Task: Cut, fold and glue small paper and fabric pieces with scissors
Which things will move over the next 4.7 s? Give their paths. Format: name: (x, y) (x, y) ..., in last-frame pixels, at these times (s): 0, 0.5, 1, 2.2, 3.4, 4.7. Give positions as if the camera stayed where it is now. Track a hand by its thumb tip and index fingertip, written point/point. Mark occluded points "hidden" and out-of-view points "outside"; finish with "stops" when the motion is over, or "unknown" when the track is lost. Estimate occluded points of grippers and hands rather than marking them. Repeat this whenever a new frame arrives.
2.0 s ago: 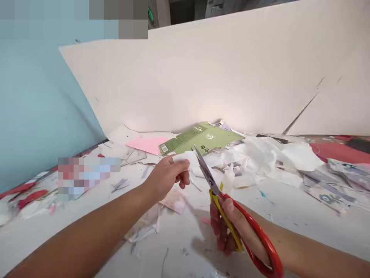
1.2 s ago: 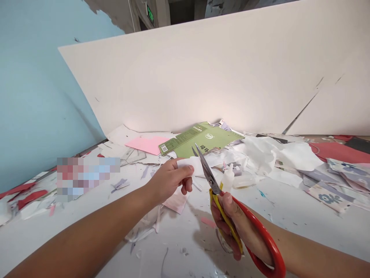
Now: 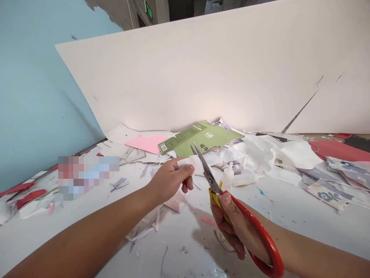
red and yellow scissors: (222, 198) (222, 197) (229, 187) (223, 187) (223, 185) hidden
small white paper piece: (193, 164) (193, 164) (203, 209) (184, 163) (195, 145) (193, 145)
left hand: (193, 166)/(189, 177) (193, 167)/(188, 178) (202, 215)/(195, 217) (188, 168)/(187, 166) (200, 150)/(198, 148) (198, 150)/(196, 150)
right hand: (224, 194)/(229, 225) (220, 193)/(223, 223) (210, 205)/(221, 206) (225, 182)/(215, 202) (226, 182)/(221, 201) unknown

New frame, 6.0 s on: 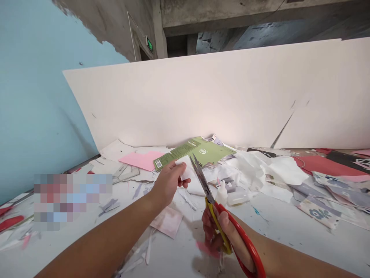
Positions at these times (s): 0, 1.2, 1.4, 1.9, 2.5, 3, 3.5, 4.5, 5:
red and yellow scissors: (216, 208) (235, 202) (227, 210) (220, 216) (222, 217) (218, 216) (214, 228) (210, 236) (210, 236)
small white paper piece: (185, 167) (207, 200) (200, 209) (174, 211) (169, 217) (160, 214) (163, 216) (195, 217) (203, 213)
folded pink and lilac floral paper: (168, 221) (168, 221) (168, 221) (168, 221) (168, 221) (172, 224) (173, 224) (187, 218) (180, 209)
left hand: (184, 164)/(181, 172) (208, 191)/(205, 194) (203, 203)/(203, 197) (171, 213)/(169, 205) (166, 219)/(168, 211) (161, 208)/(167, 206) (162, 221)/(165, 215) (181, 217)/(176, 205) (173, 208)/(170, 201)
right hand: (218, 209)/(210, 231) (213, 206)/(222, 219) (209, 212)/(221, 226) (204, 224)/(213, 230) (206, 226)/(214, 230) (209, 232)/(215, 228) (218, 245)/(226, 246) (202, 213)/(199, 211) (209, 208)/(209, 215)

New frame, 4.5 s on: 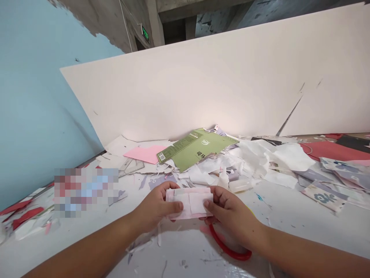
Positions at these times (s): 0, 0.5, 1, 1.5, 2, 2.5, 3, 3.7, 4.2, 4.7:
small white paper piece: (197, 203) (205, 200) (200, 209) (196, 217) (204, 204) (194, 207) (194, 206) (192, 204) stops
folded pink and lilac floral paper: (188, 203) (181, 196) (182, 202) (181, 208) (180, 205) (182, 199) (183, 202) (181, 202) stops
left hand: (184, 204)/(179, 193) (176, 196)/(173, 190) (179, 202)/(175, 194) (181, 201)/(173, 193) (177, 194)/(169, 190) (181, 194)/(172, 192) (181, 195)/(174, 193) (182, 198)/(172, 189) stops
right hand: (203, 199)/(201, 198) (210, 195)/(211, 201) (202, 205)/(203, 208) (199, 212)/(201, 218) (203, 203)/(204, 206) (198, 202)/(201, 209) (199, 202)/(203, 208) (200, 197)/(204, 201) (199, 196)/(199, 192) (199, 198)/(199, 195)

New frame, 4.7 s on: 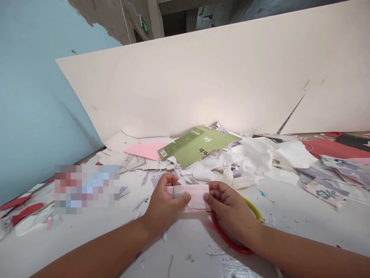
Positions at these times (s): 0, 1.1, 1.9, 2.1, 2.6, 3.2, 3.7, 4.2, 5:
left hand: (188, 193)/(177, 182) (187, 191)/(177, 178) (192, 193)/(177, 177) (195, 198)/(180, 179) (197, 203)/(186, 183) (189, 208)/(187, 183) (197, 199)/(190, 184) (189, 195)/(187, 182) (196, 195)/(196, 191)
right hand: (205, 193)/(204, 191) (204, 195)/(208, 200) (206, 204)/(199, 206) (202, 207)/(197, 203) (198, 203)/(198, 201) (199, 200)/(206, 200) (198, 202)/(207, 200) (201, 197)/(205, 199) (202, 197)/(209, 203)

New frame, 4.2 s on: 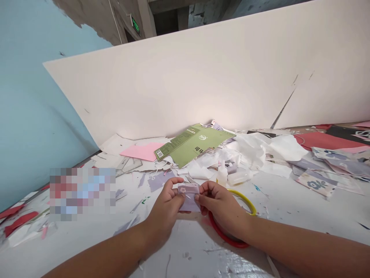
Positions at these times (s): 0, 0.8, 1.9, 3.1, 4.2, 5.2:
small white paper piece: hidden hidden hidden (193, 187) (182, 196) (177, 185)
folded pink and lilac floral paper: (188, 197) (190, 195) (187, 189) (183, 184) (189, 189) (191, 191)
left hand: (184, 193)/(182, 181) (191, 194)/(191, 189) (192, 198)/(188, 186) (173, 181)/(169, 175) (174, 200)/(178, 207) (174, 189)/(172, 192)
right hand: (196, 195)/(200, 196) (196, 195)/(204, 201) (195, 196)/(198, 195) (198, 187)/(204, 191) (231, 170)/(239, 164) (213, 187)/(214, 180)

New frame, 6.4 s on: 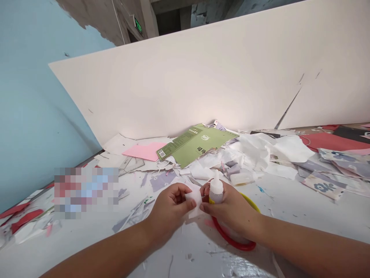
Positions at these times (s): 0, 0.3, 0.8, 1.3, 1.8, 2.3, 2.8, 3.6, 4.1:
small white paper piece: (194, 201) (195, 203) (192, 199) (184, 192) (185, 194) (184, 195) (187, 193) stops
small white glue bottle: (216, 189) (217, 189) (215, 185) (222, 162) (220, 143) (193, 137) (201, 144) (184, 162) (182, 166)
left hand: (196, 201)/(190, 196) (192, 195)/(198, 191) (193, 195)/(199, 191) (185, 190)/(188, 184) (187, 200)/(193, 188) (177, 181)/(193, 185) (171, 174)/(193, 181) stops
right hand: (205, 205)/(206, 196) (204, 203)/(208, 198) (204, 193)/(207, 190) (220, 169)/(217, 156) (223, 139)/(219, 124) (197, 135)/(193, 123) (202, 147)/(201, 134) (185, 163)/(183, 154) (183, 168)/(181, 160)

